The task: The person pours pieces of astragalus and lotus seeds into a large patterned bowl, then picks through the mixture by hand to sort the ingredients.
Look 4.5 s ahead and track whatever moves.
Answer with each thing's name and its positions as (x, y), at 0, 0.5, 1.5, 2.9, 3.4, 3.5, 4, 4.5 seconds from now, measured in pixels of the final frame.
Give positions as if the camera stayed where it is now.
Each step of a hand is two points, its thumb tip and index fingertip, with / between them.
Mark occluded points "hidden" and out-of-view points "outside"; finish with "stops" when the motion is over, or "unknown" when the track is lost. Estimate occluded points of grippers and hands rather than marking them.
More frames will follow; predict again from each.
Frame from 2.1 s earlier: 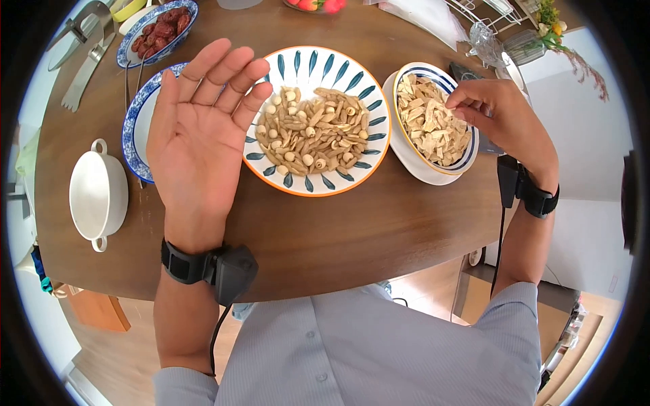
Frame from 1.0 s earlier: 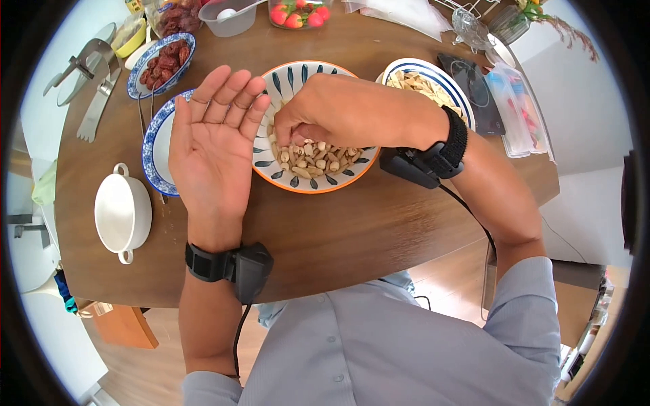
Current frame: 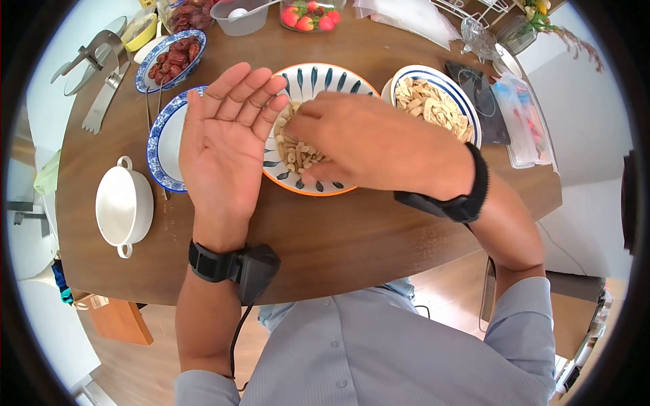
thin pale astragalus slice: hidden (300, 150) (306, 142) (325, 132) (389, 106) (411, 107) (432, 106) hidden
right hand: (320, 161)/(311, 130) (320, 154)/(311, 145) (314, 154)/(307, 150) (333, 128)/(321, 128) (398, 102)/(392, 99) (418, 103)/(414, 102) (435, 102)/(428, 103) (346, 97)/(339, 94)

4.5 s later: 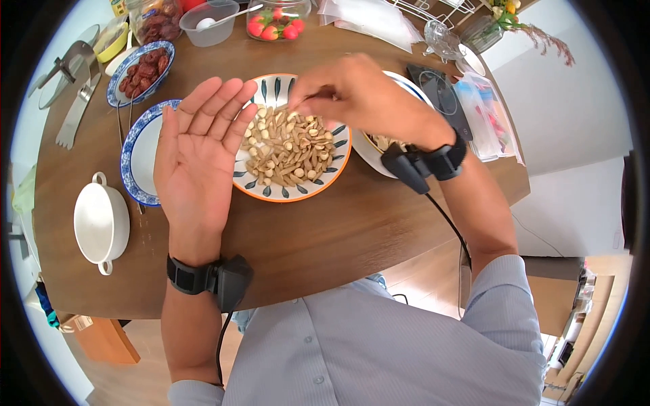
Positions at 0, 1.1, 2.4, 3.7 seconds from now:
left hand: (159, 109)/(213, 79) (172, 112)/(227, 82) (159, 112)/(214, 78) unknown
right hand: (307, 107)/(301, 104) (414, 106)/(409, 104) (300, 124)/(276, 117) (302, 128)/(283, 123)

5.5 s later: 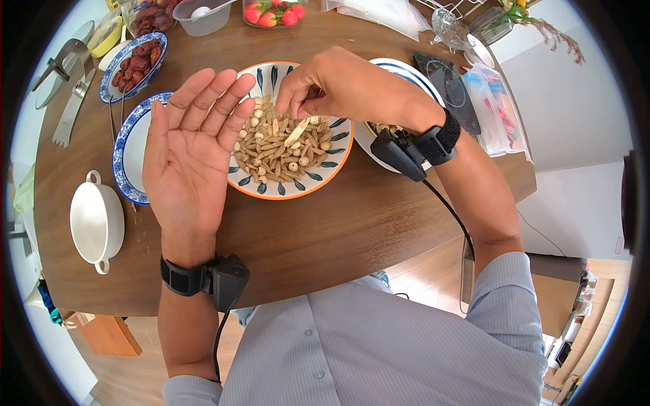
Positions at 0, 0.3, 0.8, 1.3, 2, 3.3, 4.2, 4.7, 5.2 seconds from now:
bunch of long astragalus slices: (298, 132) (296, 138) (286, 131) (290, 134) (293, 133) (360, 65) (398, 102) hidden hidden
right hand: (301, 110)/(285, 106) (308, 121)/(288, 120) (300, 121)/(293, 120) (301, 124)/(290, 119) (302, 126)/(291, 124) (357, 86)/(352, 82) (415, 88)/(407, 88) (331, 106)/(334, 103) (318, 109)/(321, 105)

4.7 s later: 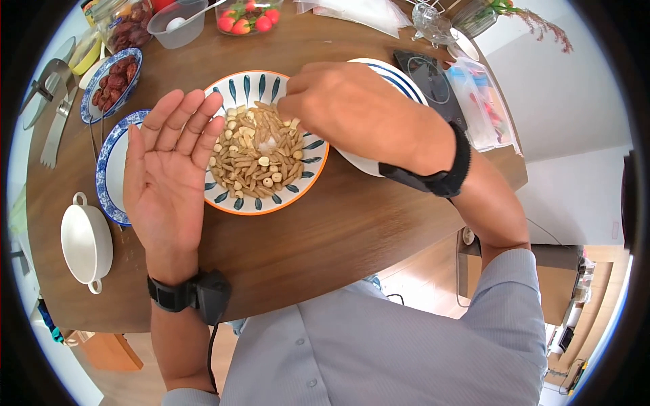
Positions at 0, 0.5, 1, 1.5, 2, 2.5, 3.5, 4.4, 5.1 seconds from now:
right hand: (303, 114)/(306, 111) (292, 118)/(294, 113) (343, 102)/(341, 97) (292, 120)/(279, 110) (250, 130)/(255, 126) (255, 139)/(254, 134) (261, 139)/(259, 133) (255, 136)/(260, 132) (291, 109)/(294, 102)

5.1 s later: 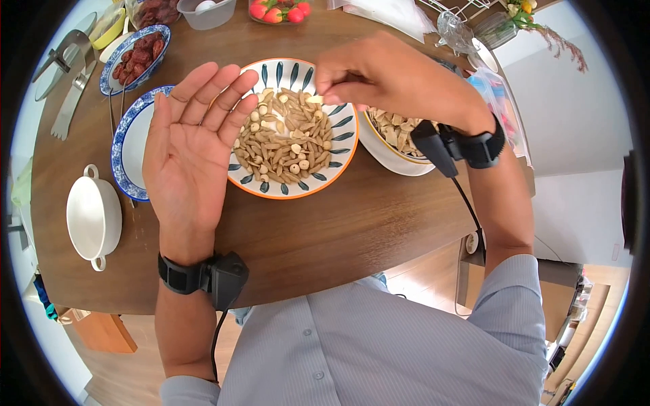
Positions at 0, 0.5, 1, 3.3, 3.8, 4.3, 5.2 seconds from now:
flat pale astragalus slice: (315, 99) (384, 82) hidden hidden hidden hidden hidden
right hand: (329, 98)/(331, 92) (395, 88)/(397, 92) (372, 99)/(364, 84) (310, 104)/(295, 98) (311, 95)/(294, 92) (307, 103)/(292, 97) (294, 111)/(292, 108)

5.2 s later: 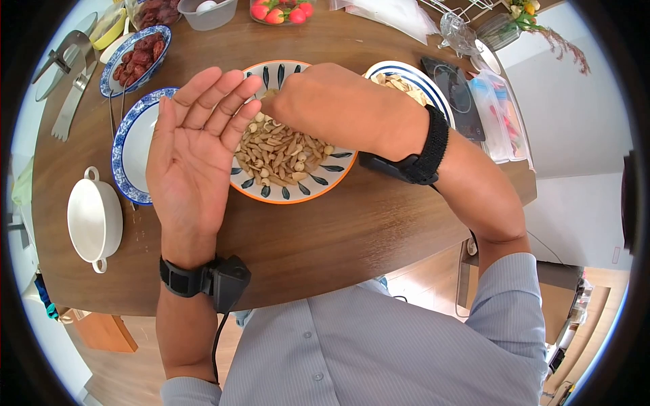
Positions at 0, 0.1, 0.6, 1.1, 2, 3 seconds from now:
right hand: (296, 114)/(294, 112) (295, 114)/(293, 112) (302, 107)/(298, 108) (418, 105)/(414, 96) (298, 99)/(299, 98) (304, 107)/(298, 106)

